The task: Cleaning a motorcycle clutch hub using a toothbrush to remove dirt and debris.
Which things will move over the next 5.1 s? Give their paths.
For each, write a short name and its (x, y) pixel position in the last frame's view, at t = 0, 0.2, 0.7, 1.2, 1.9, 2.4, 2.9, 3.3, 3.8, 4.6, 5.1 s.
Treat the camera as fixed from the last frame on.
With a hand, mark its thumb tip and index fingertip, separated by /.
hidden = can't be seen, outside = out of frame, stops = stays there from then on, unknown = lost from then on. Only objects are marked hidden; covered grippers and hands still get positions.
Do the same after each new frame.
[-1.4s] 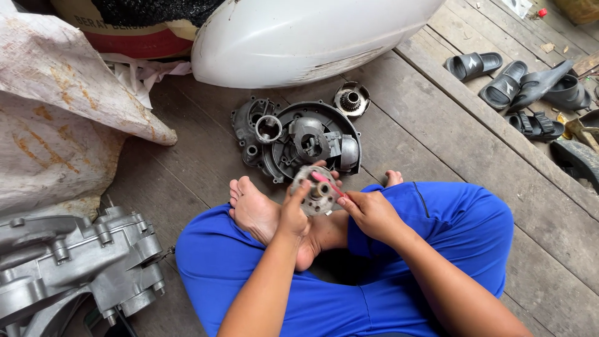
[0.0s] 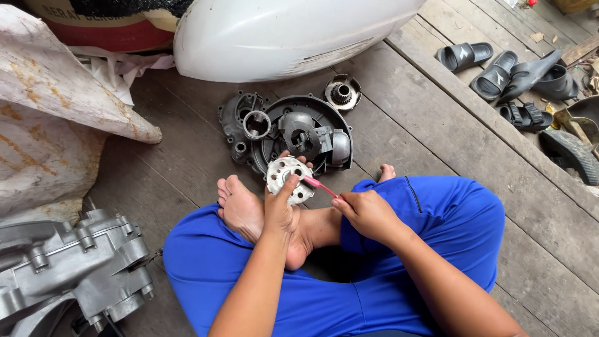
round silver clutch hub with holes: (289, 180) (306, 187) (292, 180) (304, 187) (305, 187) (297, 183) (309, 191) (306, 186) (293, 182) (305, 189) (301, 187)
left hand: (300, 177)/(289, 153) (316, 186)/(302, 158) (304, 180)/(289, 155) (303, 179)/(300, 158) (288, 173)/(301, 157) (270, 170)/(299, 156) (276, 173)/(311, 161) (276, 172)/(306, 158) (272, 173)/(292, 156) (287, 175)/(304, 160) (285, 174)/(304, 160)
right hand: (335, 196)/(347, 210) (334, 193)/(344, 208) (335, 196)/(346, 210) (337, 193)/(332, 191) (340, 191)/(345, 203) (341, 195)/(345, 205) (339, 193)/(341, 201) (339, 195)/(346, 206) stops

